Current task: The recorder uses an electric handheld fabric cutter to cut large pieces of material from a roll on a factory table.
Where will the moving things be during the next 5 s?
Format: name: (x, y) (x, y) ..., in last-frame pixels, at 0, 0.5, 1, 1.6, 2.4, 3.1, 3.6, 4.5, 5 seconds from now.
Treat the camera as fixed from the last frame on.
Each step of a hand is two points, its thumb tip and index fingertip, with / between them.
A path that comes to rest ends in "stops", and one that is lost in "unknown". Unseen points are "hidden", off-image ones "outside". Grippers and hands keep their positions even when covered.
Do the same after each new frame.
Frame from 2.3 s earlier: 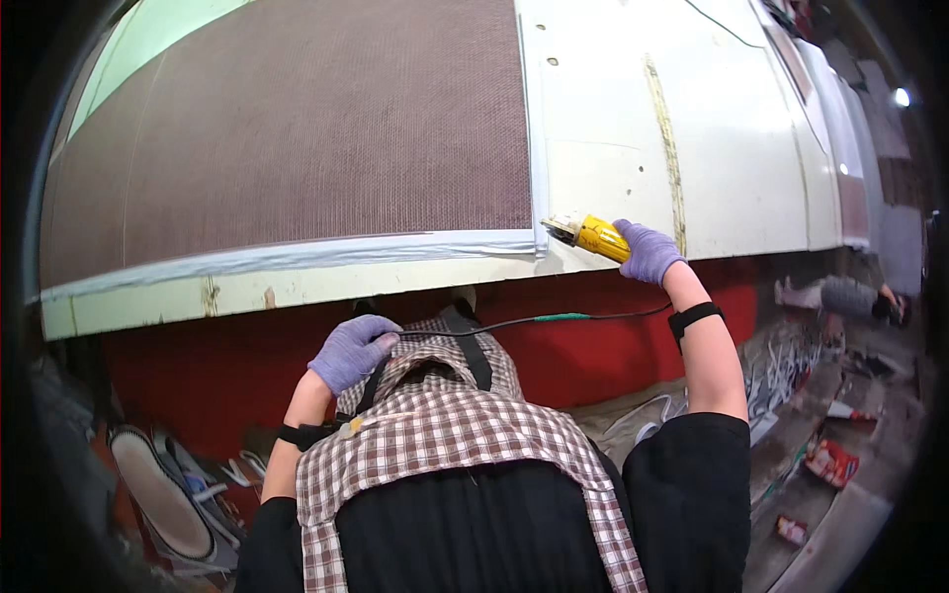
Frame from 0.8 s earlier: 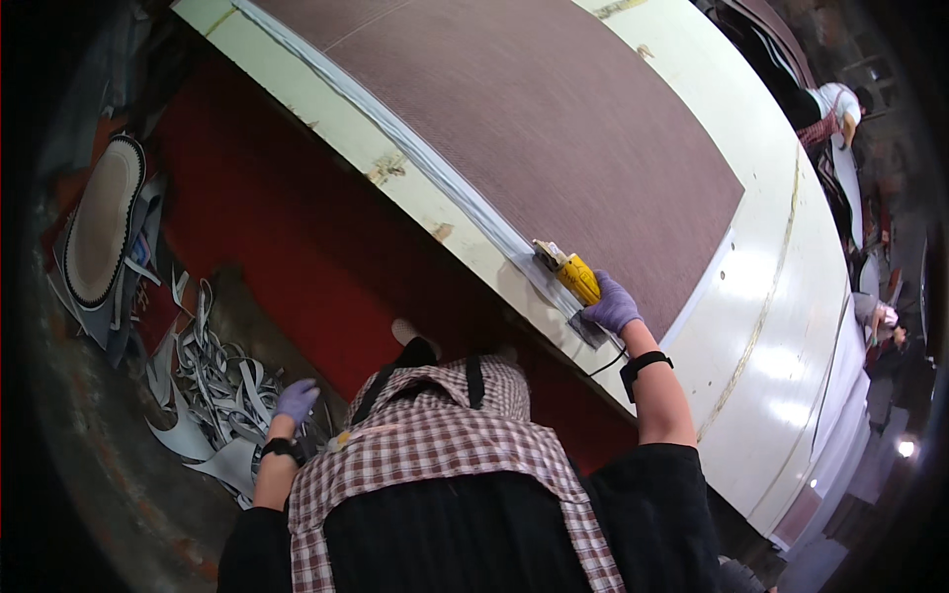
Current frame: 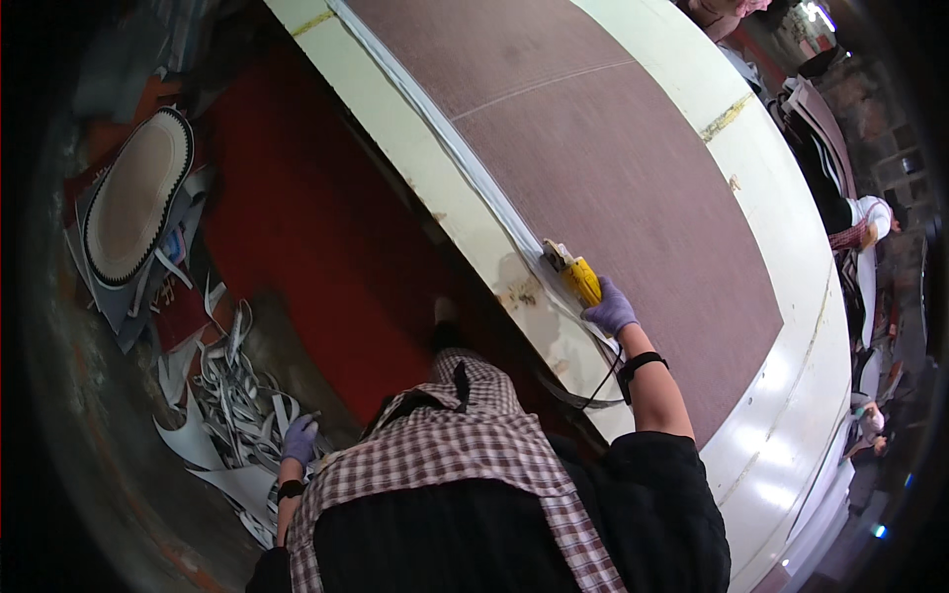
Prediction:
yellow electric fabric cutter: (578, 277) (527, 198) (489, 131) (426, 65) (378, 14) outside outside (433, 188) (490, 162)
left hand: (316, 421)/(313, 414) (297, 395)/(297, 385) (237, 279)/(238, 276) (234, 177)/(235, 180) (225, 87)/(226, 91) (252, 55)/(254, 60) (286, 16)/(287, 19) (346, 36)/(355, 29) (428, 39)/(446, 31)
right hand: (587, 314)/(597, 283) (534, 229)/(544, 203) (484, 155)/(499, 134) (423, 79)/(437, 68) (373, 24)/(388, 15) outside outside (400, 183)/(436, 206) (456, 161)/(487, 177)

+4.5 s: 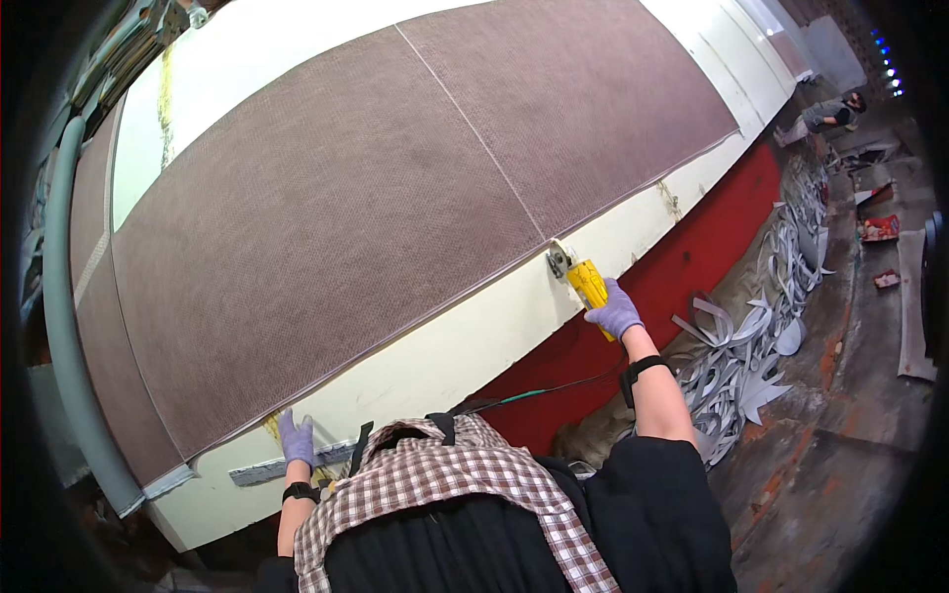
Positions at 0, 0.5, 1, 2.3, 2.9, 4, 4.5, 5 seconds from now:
yellow electric fabric cutter: (586, 283) (550, 223) (499, 140) (490, 114) (549, 335) hidden hidden (433, 332)
mauve textured mat piece: (319, 230) (319, 230) (319, 230) (319, 230) (307, 226) (359, 257) (362, 188) (517, 66)
left hand: (308, 419)/(288, 409) (344, 299)/(325, 274) (365, 227)/(346, 202) (373, 229)/(354, 206) (371, 325)/(370, 301) (578, 263)/(573, 254) (453, 383)/(443, 364) (610, 185)/(572, 175)
right hand: (587, 315)/(602, 280) (557, 261)/(568, 232) (507, 177)/(520, 151) (498, 118)/(499, 120) (544, 345)/(550, 335) (571, 236)/(559, 219) (585, 116)/(579, 117) (790, 80)/(783, 69)

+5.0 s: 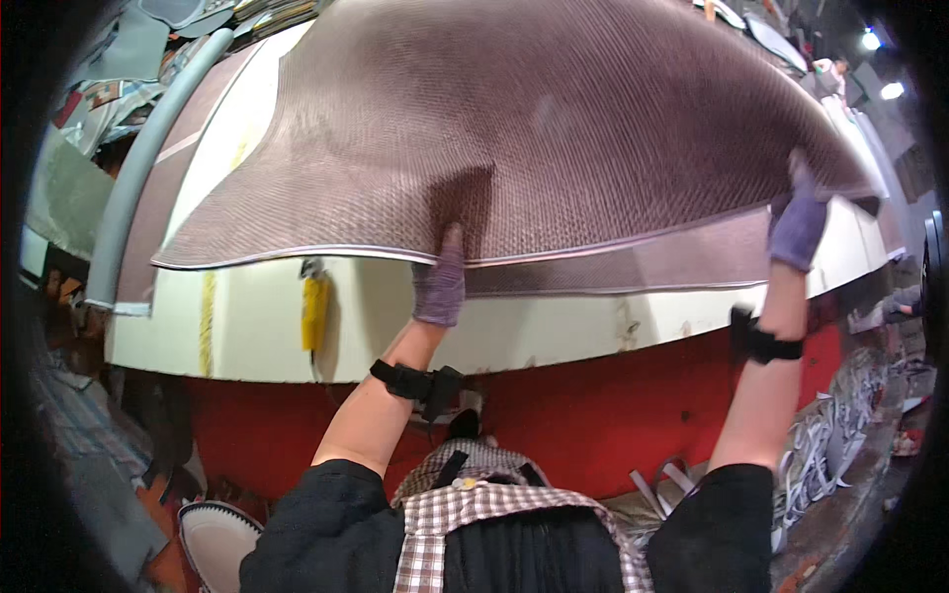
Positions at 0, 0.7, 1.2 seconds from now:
mauve textured mat piece: (512, 133) (592, 180) (595, 176)
mauve textured mat piece: (652, 267) (652, 267) (626, 223)
left hand: (459, 237)/(438, 220) (429, 254)/(429, 265) (424, 231)/(415, 244)
right hand: (793, 153)/(792, 143) (714, 292)/(696, 304) (739, 227)/(741, 229)

